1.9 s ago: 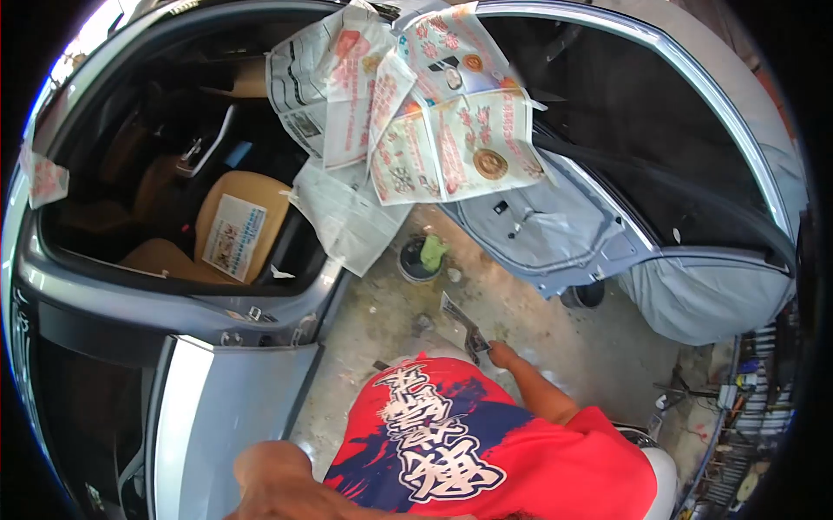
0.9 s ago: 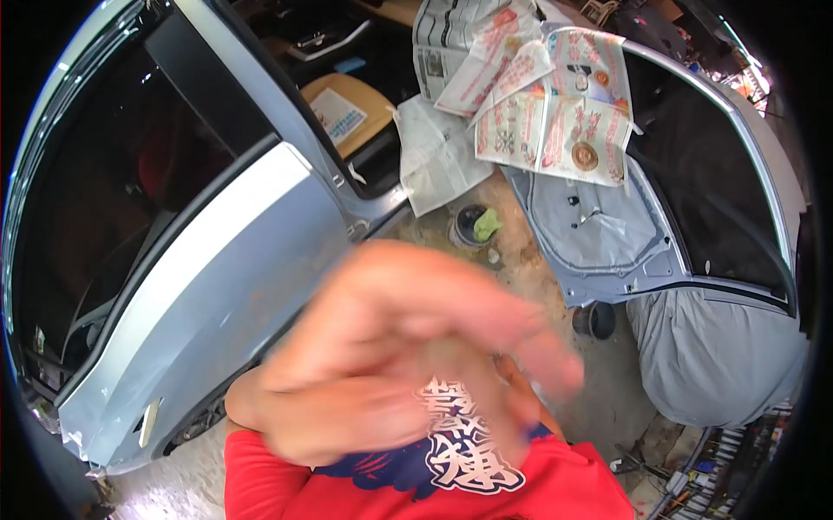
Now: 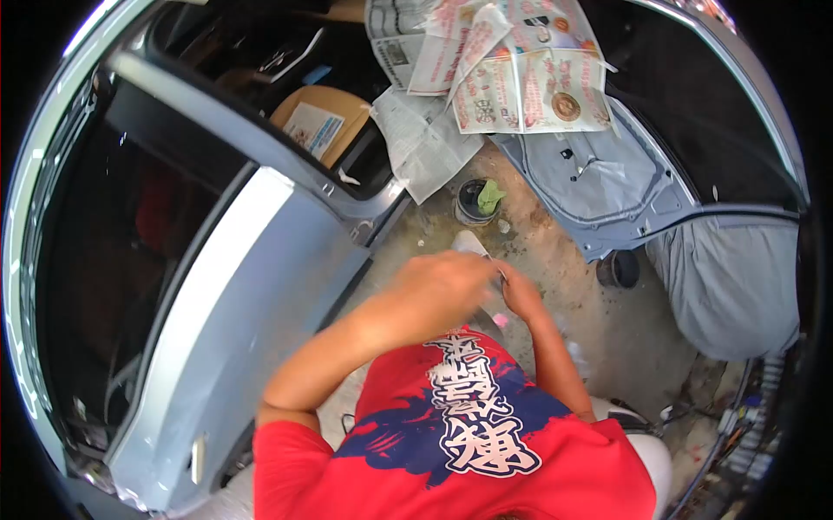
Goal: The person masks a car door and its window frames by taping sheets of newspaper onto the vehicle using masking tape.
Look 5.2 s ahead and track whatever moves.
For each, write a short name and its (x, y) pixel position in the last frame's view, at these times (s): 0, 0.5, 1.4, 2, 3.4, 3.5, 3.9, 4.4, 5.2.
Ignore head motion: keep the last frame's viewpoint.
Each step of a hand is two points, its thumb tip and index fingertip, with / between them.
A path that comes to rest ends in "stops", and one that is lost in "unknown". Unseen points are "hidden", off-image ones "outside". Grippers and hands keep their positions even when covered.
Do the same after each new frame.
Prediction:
large newspaper sheet with sunflower photo: (474, 253) (462, 239) (485, 288) (481, 255) (534, 180) (528, 177) (466, 159) (421, 228) (412, 282)
roll of masking tape: hidden hidden hidden hidden outside (440, 14) (427, 247) (378, 237) (303, 282)
left hand: (486, 299)/(492, 268) (431, 338)/(441, 309) (467, 396)/(486, 438) (515, 362)/(531, 392) outside (446, 8)/outside (409, 217)/(426, 226) (390, 226)/(389, 219) (338, 290)/(331, 273)
right hand: (504, 280)/(495, 266) (509, 252)/(498, 231) (514, 303)/(506, 288) (512, 272)/(505, 253) (558, 166)/(561, 168) (551, 167)/(552, 168) (504, 130)/(493, 124) (490, 223)/(487, 205) (460, 197)/(448, 195)

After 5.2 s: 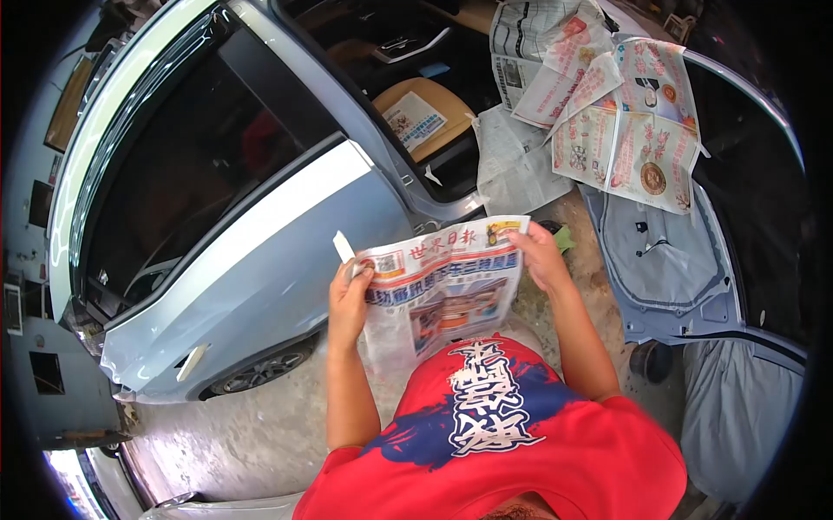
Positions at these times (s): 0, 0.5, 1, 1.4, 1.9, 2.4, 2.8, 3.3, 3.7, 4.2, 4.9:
large newspaper sheet with sunflower photo: (440, 289) (496, 217) (443, 267) (451, 263) (498, 229) (533, 240) (529, 267) (490, 216) (467, 212) (465, 221) (528, 193)
roll of masking tape: (345, 250) (457, 267) (460, 273) (447, 268) (431, 292) (383, 237) (431, 235) (439, 226) (447, 233) (444, 235) (470, 194)
left hand: (371, 268)/(372, 252) (486, 268)/(483, 257) (478, 273)/(478, 267) (463, 266)/(471, 270) (443, 293)/(450, 291) (424, 252)/(403, 212) (438, 268)/(448, 260) (463, 230)/(473, 235) (481, 253)/(481, 252) (476, 254)/(475, 252) (501, 210)/(498, 203)
right hand: (515, 229)/(505, 223) (492, 278)/(490, 257) (487, 281)/(483, 261) (478, 273)/(473, 261) (582, 203)/(580, 192) (597, 212)/(588, 198) (605, 214)/(594, 205) (498, 243)/(498, 224) (487, 262)/(491, 232) (485, 264)/(486, 235) (576, 202)/(572, 206)

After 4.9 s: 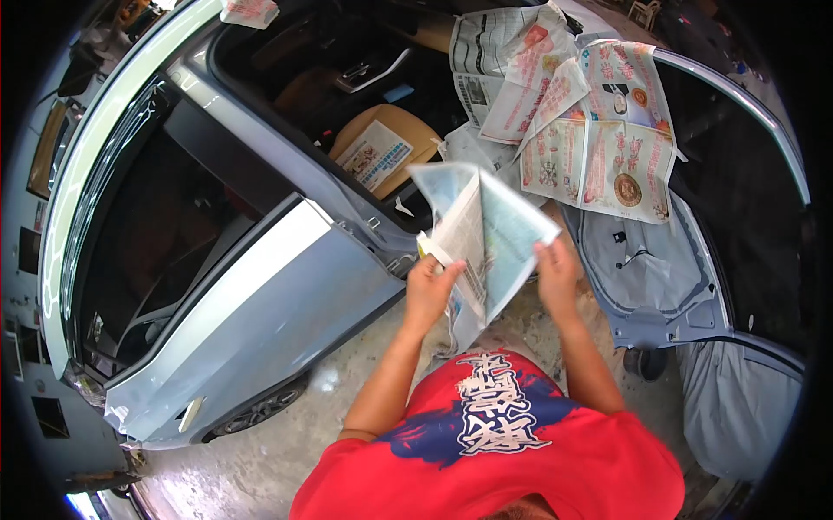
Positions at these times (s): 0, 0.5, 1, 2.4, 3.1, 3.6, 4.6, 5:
large newspaper sheet with sunflower photo: (488, 240) (603, 153) (593, 124) (554, 71) (607, 119) (593, 177) (384, 365) (338, 409)
roll of masking tape: (428, 250) (403, 152) (403, 85) hidden (487, 84) (462, 210) (312, 375) (380, 406)
small black-and-white newspaper sheet: (458, 234) (499, 161) (496, 137) (371, 155) (392, 166) stops
left hand: (461, 263)/(458, 254) (398, 137)/(404, 127) (402, 86)/(415, 87) (322, 156)/(316, 161) (494, 88)/(492, 77) (480, 225)/(485, 223) (354, 392)/(348, 386) (402, 426)/(398, 420)
right hand: (539, 245)/(536, 247) (732, 197)/(725, 196) unknown

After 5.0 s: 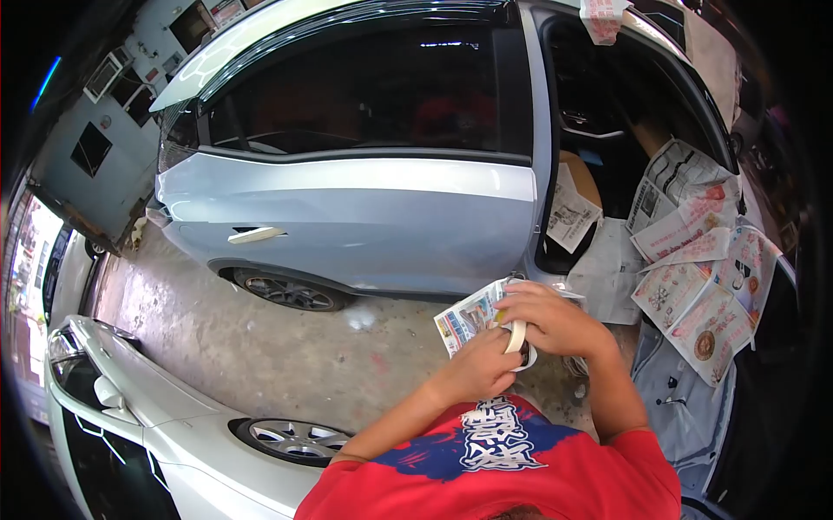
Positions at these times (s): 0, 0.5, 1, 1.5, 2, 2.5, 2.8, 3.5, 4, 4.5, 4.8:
large newspaper sheet with sunflower photo: (475, 318) (505, 317) (462, 310) (375, 344) (389, 328) (379, 155) (348, 108) (347, 122) (369, 121) (365, 112) (358, 112)
roll of masking tape: (515, 339) (632, 314) (609, 285) (517, 257) (545, 234) (578, 187) (565, 147) (567, 178) outside outside outside
left hand: (509, 371)/(513, 363) (455, 304)/(458, 304) (381, 306)/(383, 298) (229, 345)/(226, 339) (227, 332)/(222, 335) (281, 41)/(276, 39) outside outside outside outside outside
right hand: (526, 327)/(507, 318) (626, 302)/(636, 278) (567, 294)/(581, 260) (490, 286)/(492, 283) (519, 260)/(519, 260) (551, 190)/(550, 193) (533, 140)/(536, 146) (543, 171)/(543, 175) outside outside outside

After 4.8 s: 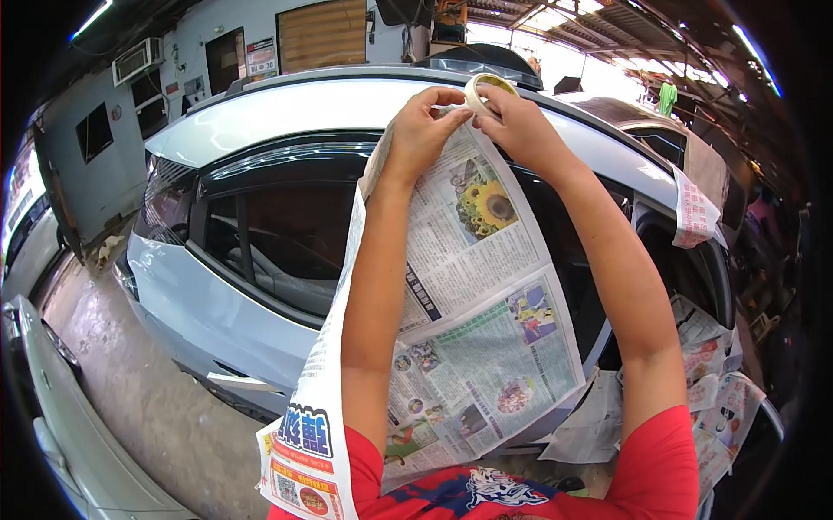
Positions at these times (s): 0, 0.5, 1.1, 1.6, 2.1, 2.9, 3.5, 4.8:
large newspaper sheet with sunflower photo: (436, 318) (440, 315) (443, 319) (443, 313) (439, 314) (448, 317) (453, 332) (456, 345)
roll of masking tape: (491, 96) (493, 96) (474, 178) (551, 192) (542, 189) (552, 239) hidden (606, 400)
left hand: (468, 111)/(462, 99) (461, 103)/(455, 99) (457, 104)/(454, 106) (456, 87)/(447, 89) (449, 85)/(441, 84) (464, 126)/(462, 98) (516, 204)/(480, 150) (562, 324)/(557, 275)
right hand: (479, 116)/(476, 93) (480, 113)/(490, 107) (463, 217)/(467, 196) (565, 211)/(557, 184) (555, 202)/(550, 175) (560, 229)/(554, 208) (556, 235)/(543, 214) (605, 401)/(603, 411)

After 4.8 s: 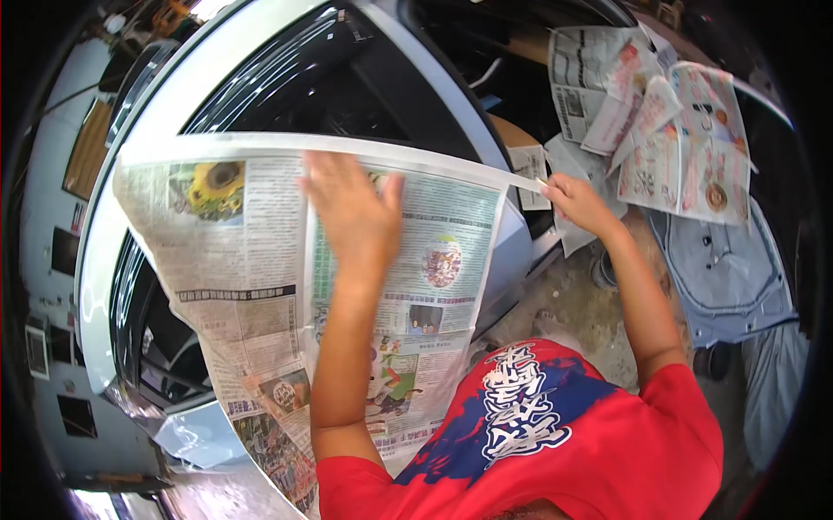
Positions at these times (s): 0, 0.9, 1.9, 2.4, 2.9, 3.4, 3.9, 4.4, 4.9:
large newspaper sheet with sunflower photo: (312, 305) (306, 294) (306, 290) (306, 289) (308, 283) (308, 294) (328, 286) (327, 296) (639, 349)
roll of masking tape: (547, 187) (532, 183) (522, 185) (553, 191) (540, 179) (576, 181) (569, 190) (613, 226) (752, 294)
left hand: (399, 177)/(340, 145) (508, 239)/(494, 193) (508, 221)/(504, 187) (444, 171)/(439, 167) (454, 172)/(444, 169) (459, 181)/(450, 177) (427, 175)/(422, 170) (272, 189)/(263, 177) (580, 280)/(651, 221)
right hand: (546, 190)/(555, 201) (512, 182)/(537, 188) (513, 182)/(528, 193) (550, 199)/(551, 206) (543, 202)/(542, 193) (569, 191)/(564, 170) (559, 229)/(568, 229) (591, 296)/(598, 286) (717, 333)/(725, 331)

